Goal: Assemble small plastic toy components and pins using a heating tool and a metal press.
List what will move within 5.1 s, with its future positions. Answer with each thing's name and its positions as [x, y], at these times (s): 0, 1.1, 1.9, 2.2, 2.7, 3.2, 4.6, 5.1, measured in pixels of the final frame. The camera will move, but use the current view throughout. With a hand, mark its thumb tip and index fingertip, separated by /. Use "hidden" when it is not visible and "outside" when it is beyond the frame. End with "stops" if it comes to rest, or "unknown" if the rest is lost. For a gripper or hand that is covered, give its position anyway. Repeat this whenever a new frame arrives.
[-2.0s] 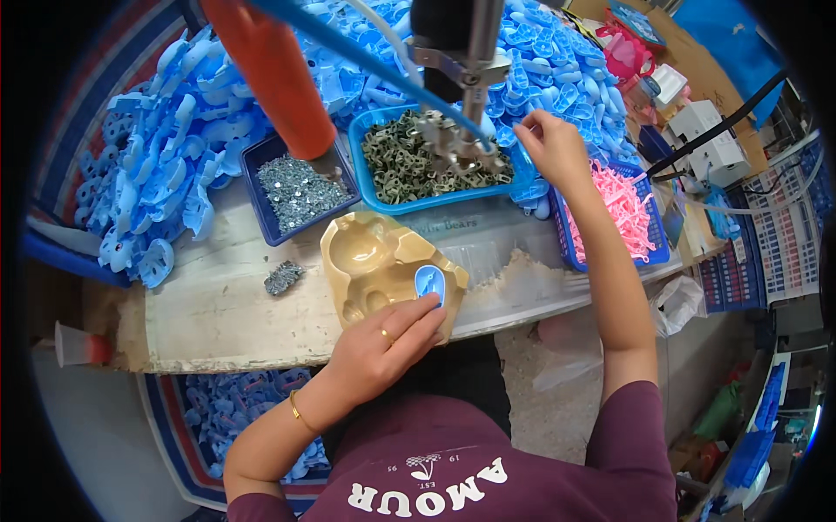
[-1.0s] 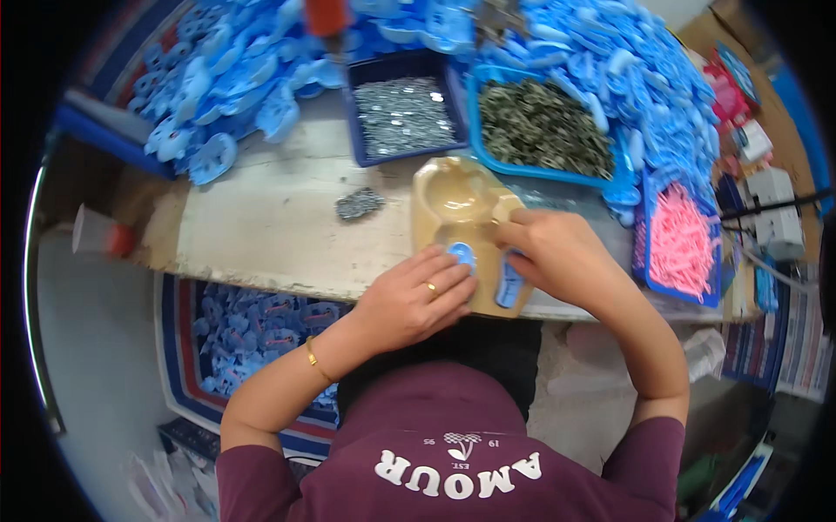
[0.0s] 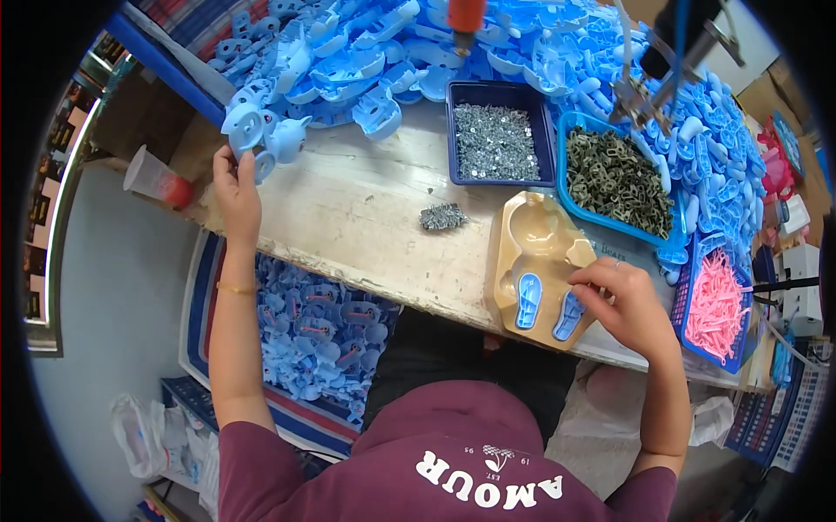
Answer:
blue toy pony body shell: [251, 133] [556, 274] stops
small olive green connector: hidden hidden hidden [640, 185] [591, 285] [563, 271] [552, 268] [530, 270]
pink plastic link rod: hidden hidden hidden hidden hidden hidden [558, 286] [538, 283]
left hand: [246, 154]/[244, 142] [552, 314]/[575, 264] [549, 315]/[571, 266] unknown
right hand: [580, 290]/[577, 283] [575, 322]/[588, 275] [630, 201]/[629, 190] [638, 189]/[641, 180] [594, 301]/[602, 268] [707, 272]/[716, 283] [565, 289]/[565, 279] [540, 285]/[545, 279]

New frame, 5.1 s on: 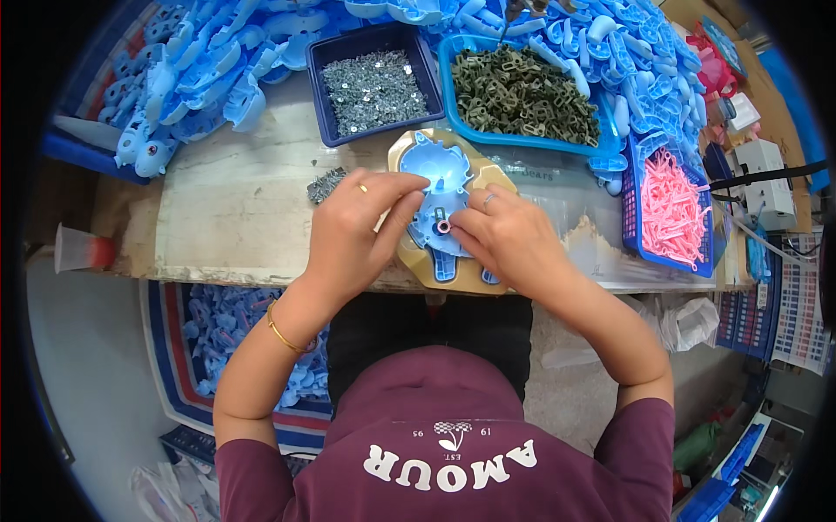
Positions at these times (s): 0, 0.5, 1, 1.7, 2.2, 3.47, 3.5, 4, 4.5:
pink plastic link rod: [452, 228] [458, 227] [474, 224] [481, 226] stops
orange electric screwdriver: outside outside outside outside outside [569, 47] [574, 48] [591, 55] [605, 106]
left hand: [412, 198]/[416, 184] [429, 270]/[443, 232] [434, 271]/[438, 233] [388, 188]/[384, 180] [390, 128]/[388, 113] [477, 221]/[457, 201] [478, 221]/[458, 201] [482, 233]/[464, 213] [484, 265]/[485, 236]
right hand: [457, 231]/[461, 222] [466, 238]/[466, 226] [499, 231]/[508, 227] outside outside [459, 75]/[431, 45] [461, 76]/[434, 43] [489, 82]/[453, 48] [538, 141]/[519, 110]

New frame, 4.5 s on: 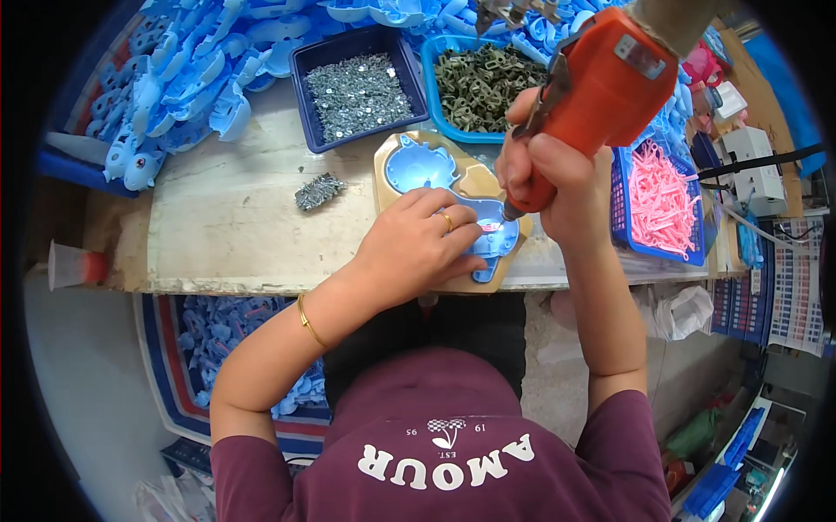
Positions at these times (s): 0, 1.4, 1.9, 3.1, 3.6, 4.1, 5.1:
blue toy pony body shell: [460, 213] [460, 213] [460, 213] [231, 340] hidden hidden hidden
pink plastic link rod: [486, 227] [486, 227] [486, 227] [236, 340] hidden hidden hidden
orange electric screwdriver: [590, 102] [254, 21] stops
black and silver pneumatic driver with blue hose: [516, 13] outside [540, 81] outside stops
small blue toy leg: hidden hidden hidden hidden [481, 218] [468, 241] [440, 253]
left hand: [475, 264]/[475, 235] [424, 255]/[433, 235] [426, 279]/[438, 244] [224, 353]/[210, 325] [457, 271]/[468, 217] [454, 288]/[469, 262] [321, 227]/[318, 209]

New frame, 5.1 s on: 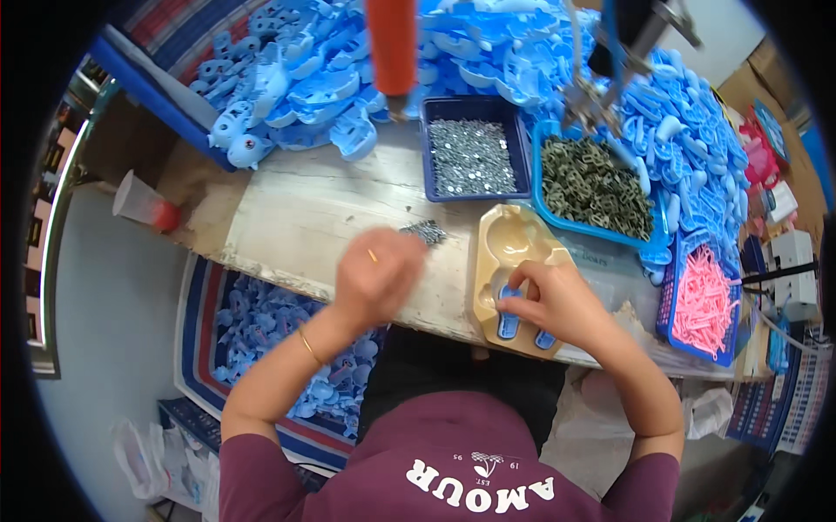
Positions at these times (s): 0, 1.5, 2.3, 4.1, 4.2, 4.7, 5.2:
pink plastic link rod: hidden hidden hidden hidden hidden [628, 296] [560, 293]
left hand: [415, 264]/[418, 249] [535, 341]/[560, 321] [529, 322]/[541, 272] [541, 291]/[541, 280] [536, 285]/[535, 277] [539, 267]/[538, 269] [532, 265]/[533, 274]
right hand: [502, 303]/[517, 289] [606, 260]/[602, 256] [563, 320]/[568, 276] [694, 287]/[696, 305] [701, 279]/[699, 291] [630, 306]/[629, 289] [561, 301]/[566, 289]

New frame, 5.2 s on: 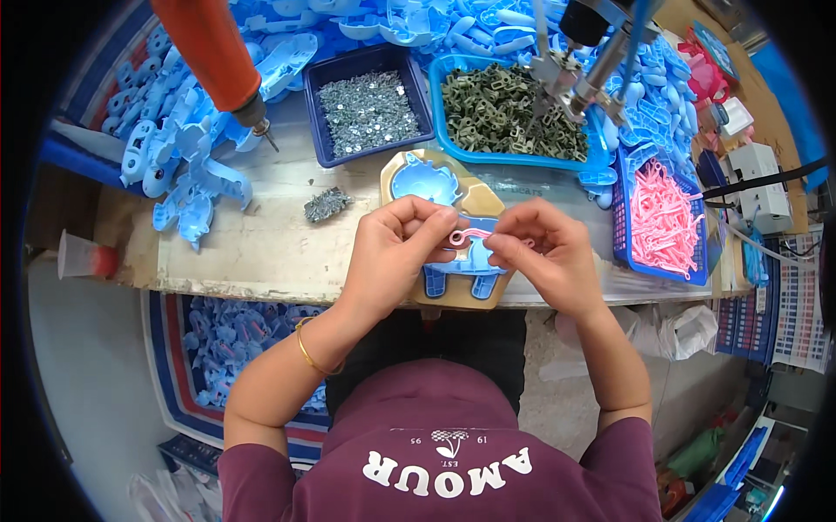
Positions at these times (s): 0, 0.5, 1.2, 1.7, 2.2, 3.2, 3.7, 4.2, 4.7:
orange electric screwdriver: [212, 55] [212, 55] [212, 55] [212, 55] [229, 46] [266, 31] [415, 30] [458, 44] [548, 71]
small olive green connector: [456, 222] [452, 235] [430, 233] hidden hidden [432, 236] [432, 236] [432, 236] hidden
pink plastic link rod: [486, 236] [470, 249] [440, 246] [440, 244] [461, 243] [472, 244] stops
left hand: [448, 212]/[455, 221] [446, 223]/[449, 232] [406, 235]/[412, 219] [421, 279]/[433, 252] [427, 285]/[431, 256] [351, 150]/[348, 148] [372, 134]/[362, 133] [408, 176]/[396, 167] [459, 245]/[439, 236]
right hand: [491, 245]/[495, 231] [479, 260]/[469, 239] [447, 250]/[451, 241] [453, 255]/[451, 242] [487, 254]/[492, 246] outside [341, 9]/[379, 3] [375, 58]/[377, 26] [420, 134]/[410, 92]

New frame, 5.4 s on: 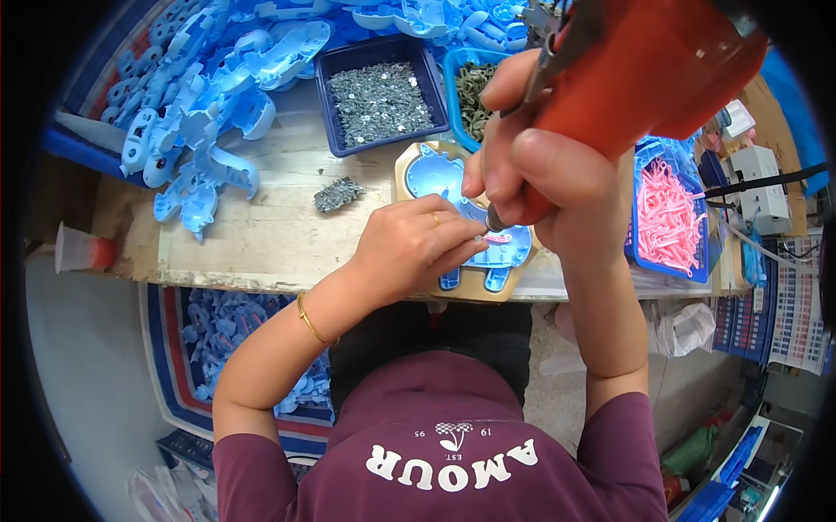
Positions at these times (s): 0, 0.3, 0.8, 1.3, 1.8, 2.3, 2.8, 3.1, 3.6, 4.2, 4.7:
orange electric screwdriver: [620, 85] [622, 94] [628, 124] [605, 127] [593, 120] outside stops
black and silver pneumatic driver with blue hose: [538, 48] [538, 48] [538, 48] [538, 48] [538, 48] [528, 17] [562, 106] [548, 114] [584, 52] outside outside
left hand: [479, 246]/[471, 234] [486, 251]/[478, 239] [488, 265]/[490, 234] [482, 263]/[485, 241] [485, 261]/[480, 242] [453, 282]/[470, 257] [445, 279]/[461, 255] [448, 279]/[463, 254] [441, 274]/[450, 259] [261, 353]/[255, 298] [482, 267]/[506, 209]
right hand: [506, 145]/[478, 84] [508, 158]/[479, 97] [543, 170]/[530, 128] [532, 161]/[523, 137] [523, 153]/[516, 129] unknown

